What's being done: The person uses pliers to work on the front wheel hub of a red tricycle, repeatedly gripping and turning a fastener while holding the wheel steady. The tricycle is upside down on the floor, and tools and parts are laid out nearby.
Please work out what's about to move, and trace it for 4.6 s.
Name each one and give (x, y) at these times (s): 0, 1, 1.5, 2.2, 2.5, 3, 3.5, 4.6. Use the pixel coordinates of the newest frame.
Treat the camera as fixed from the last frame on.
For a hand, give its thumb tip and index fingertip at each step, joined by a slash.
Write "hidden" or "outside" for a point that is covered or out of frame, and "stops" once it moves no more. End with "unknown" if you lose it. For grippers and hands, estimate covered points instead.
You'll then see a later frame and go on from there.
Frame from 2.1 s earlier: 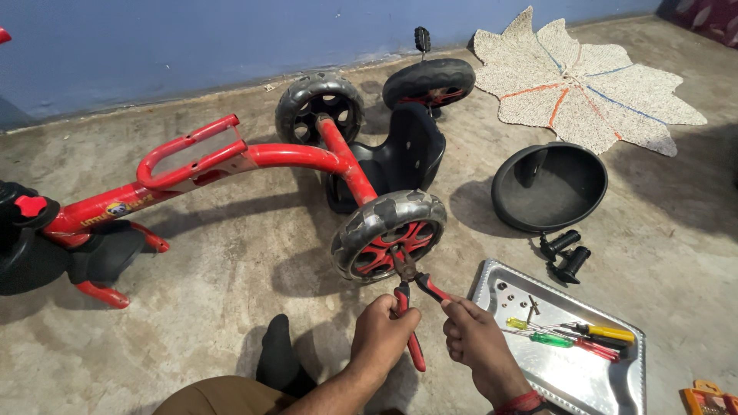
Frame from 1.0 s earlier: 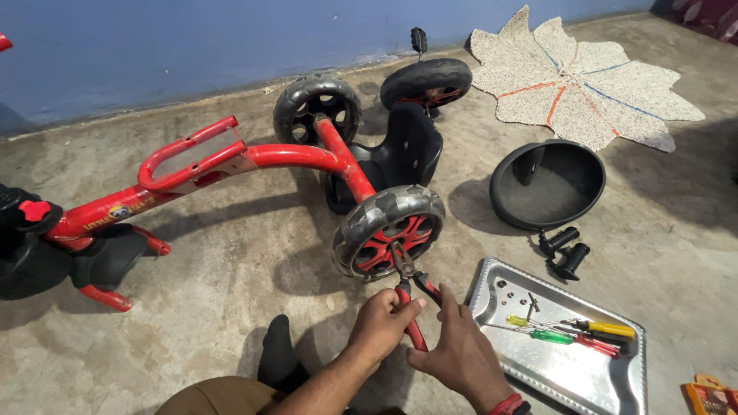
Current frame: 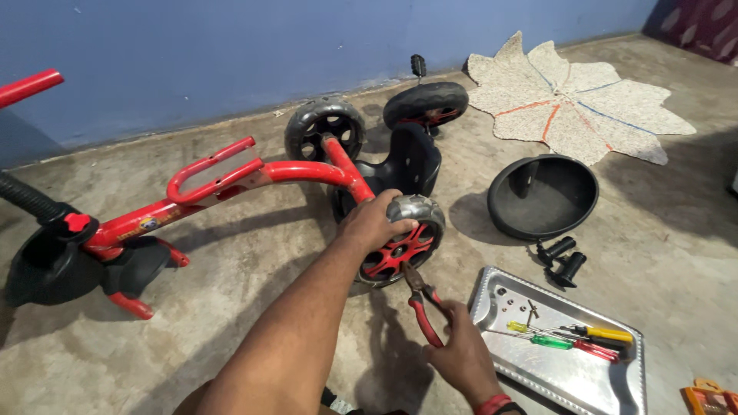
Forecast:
red and black pliers: (423, 300) (431, 309) (410, 307) (413, 298) stops
left hand: (415, 226)/(399, 193) (383, 248)/(384, 201) stops
right hand: (424, 345)/(441, 296) (429, 353)/(425, 349) (425, 341)/(421, 336) (435, 329)/(427, 326) (434, 331)/(431, 328) (426, 334)/(417, 327) (429, 337)/(423, 331) (427, 329)/(427, 328)

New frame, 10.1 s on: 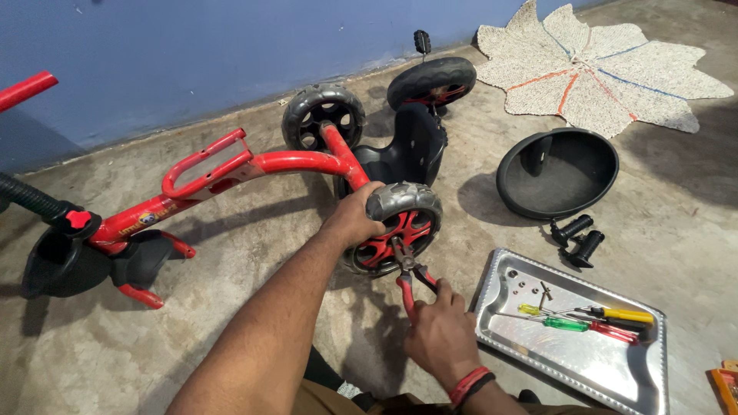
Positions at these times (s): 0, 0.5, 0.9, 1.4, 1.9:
right hand: (419, 331)/(420, 312) (421, 331)/(413, 323) (434, 320)/(431, 313) (430, 313)/(427, 307) (425, 317)/(420, 307)

